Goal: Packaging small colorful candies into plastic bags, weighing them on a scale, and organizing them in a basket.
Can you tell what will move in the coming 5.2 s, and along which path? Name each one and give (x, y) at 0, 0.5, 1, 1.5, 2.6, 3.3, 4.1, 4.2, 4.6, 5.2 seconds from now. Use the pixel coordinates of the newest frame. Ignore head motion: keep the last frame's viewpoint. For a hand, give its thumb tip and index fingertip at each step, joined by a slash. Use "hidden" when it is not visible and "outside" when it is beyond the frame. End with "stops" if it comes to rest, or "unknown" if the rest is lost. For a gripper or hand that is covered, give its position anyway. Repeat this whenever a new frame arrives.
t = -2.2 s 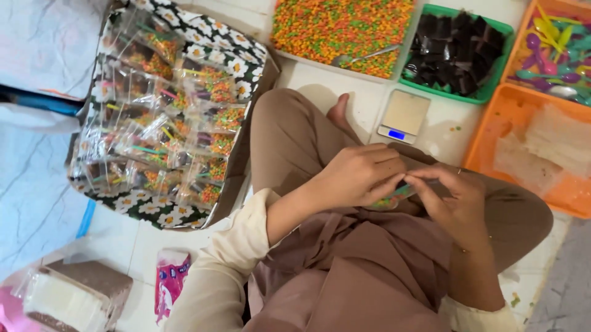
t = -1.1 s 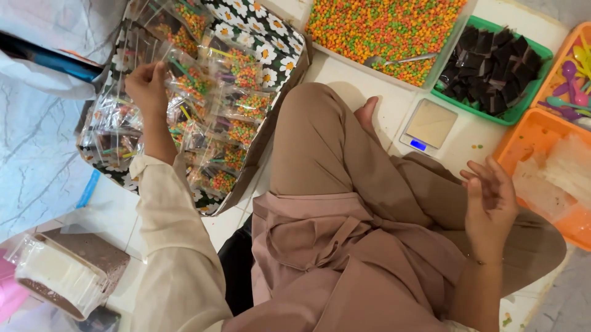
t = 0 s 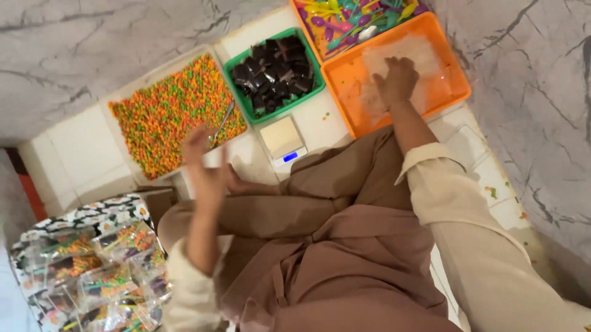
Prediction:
clear zip bag for candy: hidden hidden (386, 88) (388, 83) (318, 136) (330, 134) (324, 60) (322, 51) (320, 50) (320, 77)
teal plastic spoon: hidden hidden hidden hidden hidden hidden hidden hidden (333, 6) (326, 66)
left hand: (227, 147)/(215, 129) (337, 120)/(338, 104) (350, 124)/(348, 106) (336, 122)/(336, 108) (328, 146)/(326, 141) (330, 146)/(326, 149) (340, 73)/(321, 38) (338, 62)/(317, 31) (334, 62)/(311, 30) (340, 85)/(310, 46)
right hand: (376, 77)/(386, 60) (368, 75)/(376, 72) (375, 64)/(385, 84) (402, 62)/(386, 77) (332, 140)/(330, 134) (336, 132)/(345, 134) (350, 23)/(344, 18) (349, 22)/(346, 24) (341, 13)/(339, 6) (322, 76)/(325, 73)

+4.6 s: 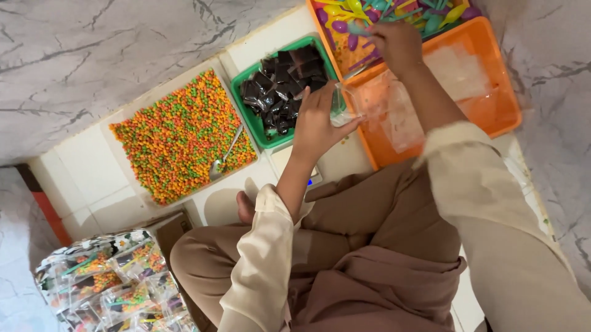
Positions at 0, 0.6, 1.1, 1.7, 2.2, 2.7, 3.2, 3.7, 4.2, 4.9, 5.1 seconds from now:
clear zip bag for candy: (344, 105) (341, 143) (304, 205) (135, 217) (105, 209) (106, 204) (128, 178) (111, 190) (107, 187) (132, 171) (114, 192)
teal plastic spoon: (364, 31) (349, 133) (301, 204) (134, 216) (105, 205) (103, 203) (128, 180) hidden hidden hidden hidden
metal spoon: (226, 153) (226, 153) (226, 153) (231, 153) (223, 144) (211, 150) (149, 129) (157, 131) (201, 144) (124, 147) (157, 131)
left hand: (359, 118)/(334, 82) (364, 151)/(331, 113) (324, 209)/(291, 182) (160, 215)/(107, 210) (128, 203)/(77, 204) (128, 200)/(75, 200) (146, 180)/(105, 175) (116, 186)/(103, 184) (128, 183)/(82, 188) (149, 171)/(114, 167) (106, 182)/(95, 180)
right hand: (372, 40)/(371, 32) (344, 142)/(347, 140) (313, 203)/(312, 196) (230, 145)/(225, 147) (203, 140)/(206, 140) (200, 147)/(198, 150) (121, 119)/(120, 123) (133, 139)/(133, 136) (188, 138)/(186, 143) (83, 159)/(79, 159) (129, 137)/(130, 137)

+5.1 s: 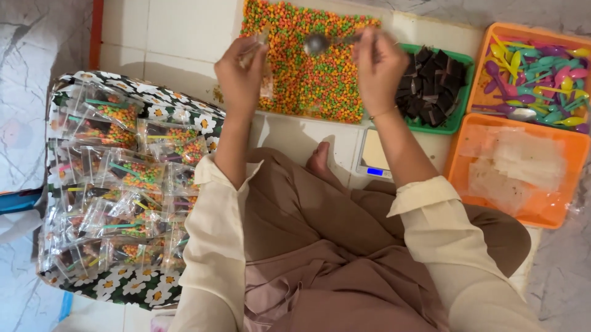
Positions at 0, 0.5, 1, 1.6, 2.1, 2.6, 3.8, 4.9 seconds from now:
clear zip bag for candy: (261, 65) (249, 60) (281, 65) (285, 76) (336, 125) (360, 166) (416, 196) (385, 162)
teal plastic spoon: hidden (253, 54) (285, 62) hidden hidden (371, 169) (426, 200) hidden
metal spoon: (334, 41) (309, 93) (329, 32) (347, 80) hidden hidden (343, 109) (343, 109)
left hand: (265, 49)/(256, 37) (264, 70)/(236, 42) (292, 81)/(270, 48) (290, 66)/(279, 54) (351, 133)/(339, 107) (369, 177)/(351, 148) (329, 187)/(321, 165) (281, 203)/(279, 174)
right hand: (364, 32)/(353, 32) (331, 86)/(322, 84) (371, 11)/(358, 13) (370, 72)/(363, 74) (358, 127)/(354, 120) (397, 174)/(384, 164) (447, 204)/(447, 197) (455, 201)/(468, 184)

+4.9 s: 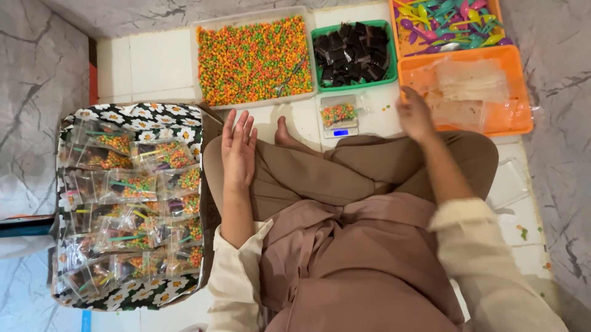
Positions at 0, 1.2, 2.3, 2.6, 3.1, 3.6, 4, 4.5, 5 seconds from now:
clear zip bag for candy: (342, 113) (342, 113) (342, 113) (342, 113) (342, 113) (346, 106) (349, 96) (322, 89) (328, 86)
dark chocolate sachet: hidden hidden hidden hidden hidden hidden hidden (357, 64) (348, 49)
left hand: (239, 127)/(233, 111) (239, 132)/(234, 116) (239, 131)/(238, 115) (237, 126)/(237, 110) (235, 119)/(237, 104) (320, 126)/(296, 97) (358, 101)/(342, 66) (338, 90)/(315, 60) (339, 88)/(318, 56)
right hand: (399, 105)/(404, 88) (406, 131)/(403, 129) (405, 130)/(403, 128) (405, 129)/(402, 126) (384, 105)/(386, 96) (360, 104)/(362, 101) (352, 97)/(354, 90) (357, 71)/(355, 71) (353, 58)/(357, 52)

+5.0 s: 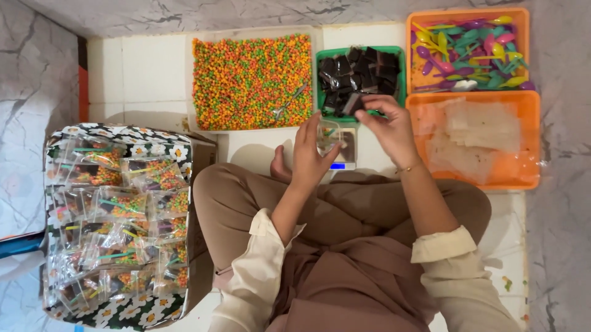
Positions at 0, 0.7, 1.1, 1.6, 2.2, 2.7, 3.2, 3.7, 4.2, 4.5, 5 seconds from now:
clear zip bag for candy: (329, 137) (333, 161) (350, 174) (348, 179) (348, 183) (342, 183) (146, 169) (108, 162) (130, 161) stops
dark chocolate sachet: (352, 104) (326, 167) (352, 177) (354, 183) (351, 186) (329, 185) (123, 175) (96, 167) hidden hidden hidden
left hand: (340, 144)/(319, 112) (346, 175)/(332, 145) (351, 174)/(350, 164) (359, 178)/(359, 171) (355, 175)/(354, 172) (337, 179)/(335, 173) (103, 176)/(115, 171) (81, 178)/(80, 174) (105, 190)/(89, 187) (152, 176)/(140, 172) (256, 151)/(247, 141)
right hand: (357, 115)/(362, 108) (342, 180)/(339, 173) (367, 176)/(376, 155) (368, 178)/(364, 175) (363, 177)/(362, 176) (347, 176)/(348, 176) (334, 171)/(334, 140) (350, 183)/(350, 162) (350, 188)/(349, 168) (384, 190)/(384, 187) (485, 144)/(488, 136)

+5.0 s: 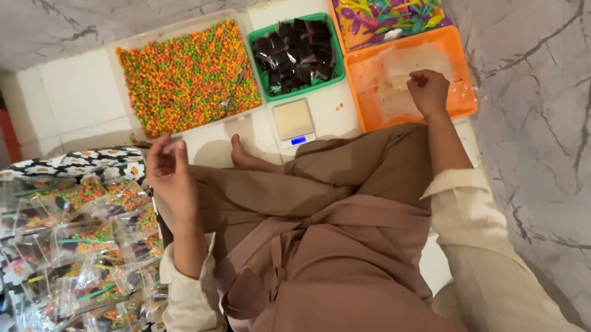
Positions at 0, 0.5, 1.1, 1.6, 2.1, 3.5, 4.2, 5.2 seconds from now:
empty clear zip bag: (406, 85) (393, 61) (308, 139) (285, 133) (282, 140) (327, 140) (342, 56) (343, 57)
purple plastic spoon: hidden hidden hidden hidden hidden hidden (363, 33) (378, 22)
left hand: (183, 142)/(170, 134) (258, 155)/(247, 143) (305, 135)/(304, 128) (310, 146)/(304, 144) (310, 150)/(304, 150) (333, 154)/(328, 108) (354, 74)/(346, 30) (360, 71)/(339, 33)
right hand: (410, 84)/(411, 75) (389, 66)/(392, 65) (307, 150)/(309, 133) (305, 159)/(299, 142) (313, 158)/(305, 150) (337, 136)/(333, 128) (367, 36)/(361, 36) (377, 24)/(386, 19)

